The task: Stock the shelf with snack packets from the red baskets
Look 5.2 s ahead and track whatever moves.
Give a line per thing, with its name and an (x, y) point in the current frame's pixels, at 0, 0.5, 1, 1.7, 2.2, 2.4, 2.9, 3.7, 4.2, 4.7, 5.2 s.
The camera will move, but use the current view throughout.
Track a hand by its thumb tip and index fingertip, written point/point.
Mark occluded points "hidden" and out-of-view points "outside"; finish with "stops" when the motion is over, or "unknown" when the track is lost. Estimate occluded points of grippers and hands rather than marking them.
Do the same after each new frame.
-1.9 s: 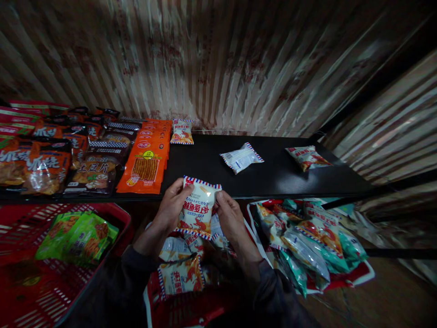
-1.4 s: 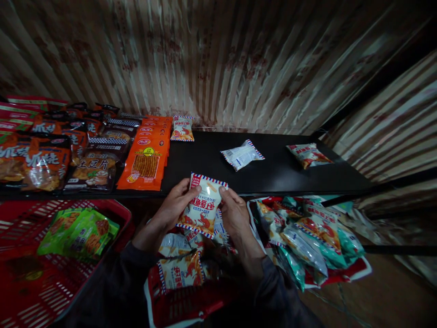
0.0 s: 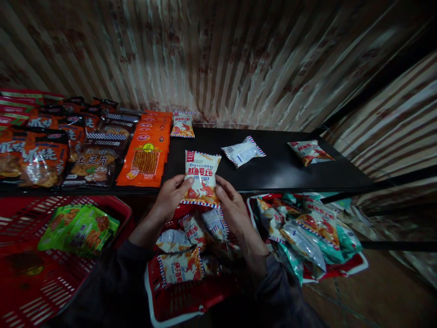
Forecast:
white and orange snack packet with striped edges: (201, 179) (198, 175) (204, 173) (203, 172) (202, 164) (199, 156) (187, 128) (185, 131) (185, 130) stops
left hand: (196, 178)/(197, 178) (193, 176)/(193, 176) (199, 184)/(196, 176) (201, 181)/(196, 175) (195, 176)/(189, 168) (191, 167)/(187, 159) (182, 141)/(178, 130) (183, 145)/(180, 137) (184, 146)/(181, 138) (184, 148)/(182, 140) (185, 145)/(181, 136)
right hand: (216, 188)/(214, 177) (205, 195)/(207, 181) (208, 191)/(211, 179) (213, 189)/(213, 179) (212, 182)/(212, 174) (209, 171)/(211, 162) (194, 139)/(197, 135) (192, 141)/(193, 136) (193, 139)/(195, 133) (189, 127)/(191, 119) (188, 130)/(192, 122)

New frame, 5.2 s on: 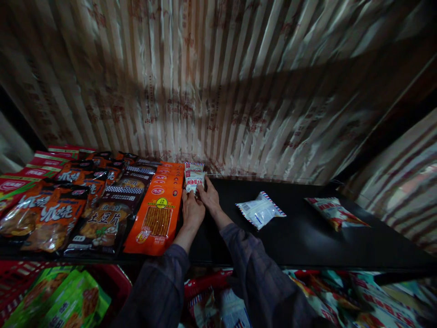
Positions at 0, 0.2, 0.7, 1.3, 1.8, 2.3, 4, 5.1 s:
white and orange snack packet with striped edges: (234, 309) (234, 309) (234, 309) (234, 309) (234, 309) (223, 307) (234, 323) (235, 319)
left hand: (197, 201)/(193, 190) (196, 199)/(193, 189) (197, 199)/(193, 189) (204, 230)/(209, 222) outside/(191, 327) outside outside outside
right hand: (200, 184)/(203, 176) (199, 184)/(202, 176) (199, 185)/(203, 178) (211, 199)/(211, 188) (242, 324)/(238, 306) (223, 312)/(224, 292) outside (256, 291)/(255, 297)

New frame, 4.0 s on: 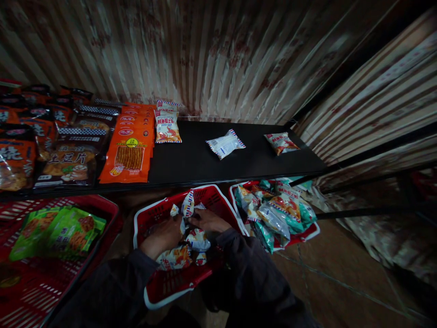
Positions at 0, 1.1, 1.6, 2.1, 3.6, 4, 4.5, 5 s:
white and orange snack packet with striped edges: (200, 213) (201, 211) (199, 207) hidden (191, 218) (192, 216) (194, 216) (198, 213)
left hand: (178, 234)/(183, 221) (184, 234)/(189, 225) (185, 245)/(194, 235) (192, 217)/(192, 212) (195, 210)/(193, 191) (196, 211)/(194, 195) (196, 202)/(197, 196) (195, 202)/(196, 195)
right hand: (189, 221)/(191, 219) (216, 196)/(216, 199) (201, 206)/(202, 206) unknown

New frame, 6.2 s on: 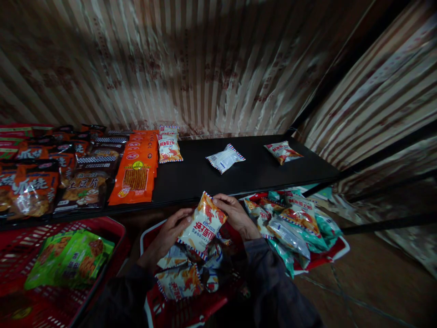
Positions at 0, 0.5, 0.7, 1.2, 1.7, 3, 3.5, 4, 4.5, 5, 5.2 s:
white and orange snack packet with striped edges: (203, 224) (203, 211) (201, 209) (196, 203) (195, 196) (190, 197) (191, 196) (194, 196) (199, 198) stops
left hand: (193, 218)/(194, 212) (186, 213)/(189, 208) (184, 209)/(186, 206) (178, 203)/(178, 199) (176, 201)/(174, 199) (165, 194)/(164, 197) (167, 195)/(166, 198) (172, 197)/(169, 199) (180, 205)/(178, 194) (181, 202)/(180, 201) (182, 203)/(181, 203)
right hand: (212, 201)/(212, 202) (216, 194)/(216, 195) (217, 193)/(217, 195) (215, 194)/(216, 194) (215, 193)/(216, 194) (209, 202)/(210, 204) (213, 199)/(215, 203) (216, 197)/(218, 200) (220, 193)/(222, 196) stops

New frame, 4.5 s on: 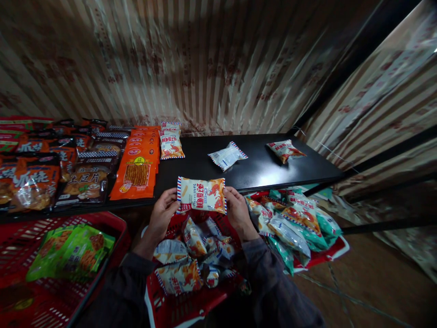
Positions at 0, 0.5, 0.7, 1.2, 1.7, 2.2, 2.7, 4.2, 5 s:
white and orange snack packet with striped edges: (201, 195) (202, 197) (202, 198) (199, 190) (193, 191) (190, 193) (191, 196) (192, 193) (200, 210)
left hand: (182, 201)/(180, 191) (183, 198)/(182, 198) (185, 200)/(183, 200) (177, 194)/(175, 193) (170, 186)/(168, 186) (170, 181)/(168, 183) (171, 180)/(168, 182) (188, 185)/(185, 180) (202, 199)/(198, 192)
right hand: (223, 190)/(224, 193) (223, 190)/(223, 192) (223, 189)/(223, 191) (220, 191)/(220, 194) (209, 203)/(208, 202) (203, 211)/(199, 207) (202, 215)/(198, 210) (200, 216)/(194, 210) (222, 189)/(216, 190)

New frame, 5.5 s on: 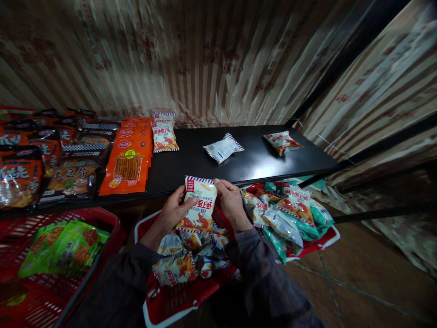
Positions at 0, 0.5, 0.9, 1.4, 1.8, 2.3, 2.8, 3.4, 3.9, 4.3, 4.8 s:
white and orange snack packet with striped edges: (197, 204) (201, 193) (202, 189) (190, 171) (186, 169) (186, 170) (176, 183) (173, 185) (172, 185) (173, 182) (179, 177)
left hand: (198, 198)/(196, 188) (192, 199)/(195, 197) (187, 200)/(192, 192) (181, 188)/(184, 180) (180, 186)/(182, 179) (182, 187)/(182, 178) (160, 173)/(165, 174) (154, 172)/(158, 176) (151, 171)/(156, 174) (152, 171)/(157, 174) (159, 172)/(162, 175)
right hand: (214, 180)/(213, 184) (222, 176)/(222, 182) (225, 175)/(224, 180) (216, 178)/(208, 178) (200, 188)/(199, 182) (198, 189)/(198, 181) (195, 194)/(192, 188) (193, 197)/(190, 190) (191, 199)/(189, 195) (191, 197)/(193, 198) (197, 191)/(201, 188)

